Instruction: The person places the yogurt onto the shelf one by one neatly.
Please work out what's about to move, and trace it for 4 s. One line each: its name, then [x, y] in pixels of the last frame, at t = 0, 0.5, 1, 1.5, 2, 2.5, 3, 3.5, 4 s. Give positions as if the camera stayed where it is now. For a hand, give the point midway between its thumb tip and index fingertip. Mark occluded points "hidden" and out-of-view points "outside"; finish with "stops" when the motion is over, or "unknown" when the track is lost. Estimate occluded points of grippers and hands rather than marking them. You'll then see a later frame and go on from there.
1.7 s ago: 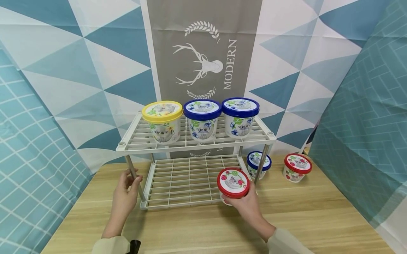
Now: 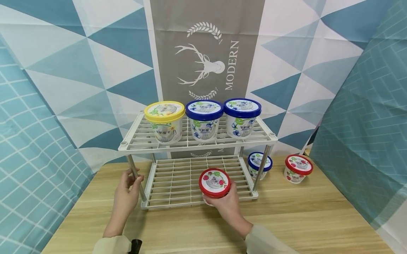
red-lidded yogurt tub: [214, 186] [206, 185] [201, 184] [197, 182] [193, 181] [190, 181] [185, 182] [180, 181] [178, 182]
right hand: [212, 189] [202, 187] [198, 186] [193, 184] [189, 183] [185, 183] [180, 183] [175, 183] [173, 183]

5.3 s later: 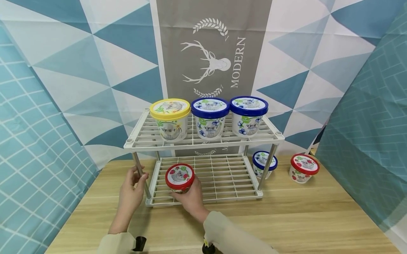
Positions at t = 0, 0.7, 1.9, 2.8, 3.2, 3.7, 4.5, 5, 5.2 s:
right hand: [176, 185] [178, 185] [213, 184] [246, 188] [261, 190] [290, 183] [312, 178] [310, 173] [310, 174]

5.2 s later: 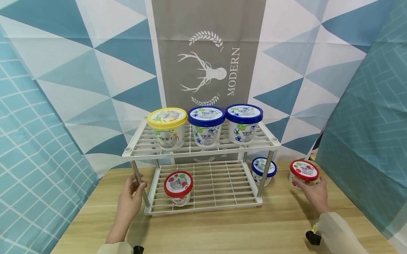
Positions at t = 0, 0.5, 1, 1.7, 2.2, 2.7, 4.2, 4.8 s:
red-lidded yogurt tub: [303, 174] [303, 174] [304, 174] [303, 174] [304, 174] [305, 177] [299, 189] [294, 192]
right hand: [309, 179] [310, 179] [307, 179] [303, 176] [305, 176] [308, 180] [301, 191] [296, 195]

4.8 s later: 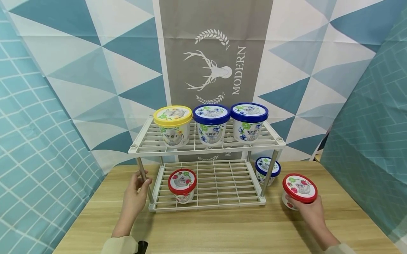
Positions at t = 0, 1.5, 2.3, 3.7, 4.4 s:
red-lidded yogurt tub: [298, 192] [284, 199] [265, 201] [238, 194] [230, 190]
right hand: [300, 195] [283, 199] [263, 202] [237, 196] [227, 193]

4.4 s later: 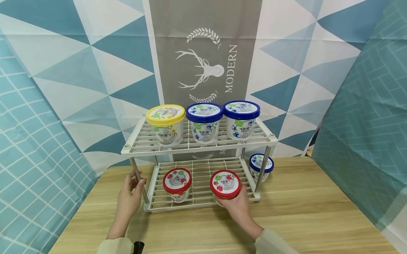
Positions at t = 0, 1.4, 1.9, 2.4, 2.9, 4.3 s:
red-lidded yogurt tub: [225, 188] [214, 184] [213, 184] [210, 182] stops
right hand: [222, 191] [211, 186] [208, 185] [206, 184] [206, 183] [210, 187]

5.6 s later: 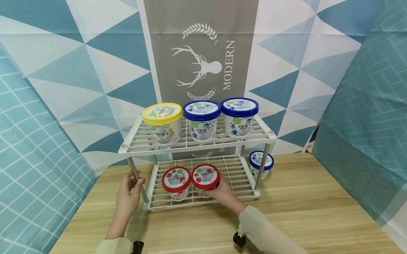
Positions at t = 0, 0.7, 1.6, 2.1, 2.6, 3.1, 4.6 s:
right hand: [203, 184] [203, 184] [212, 184] [222, 183] [237, 181] [257, 182] [273, 172]

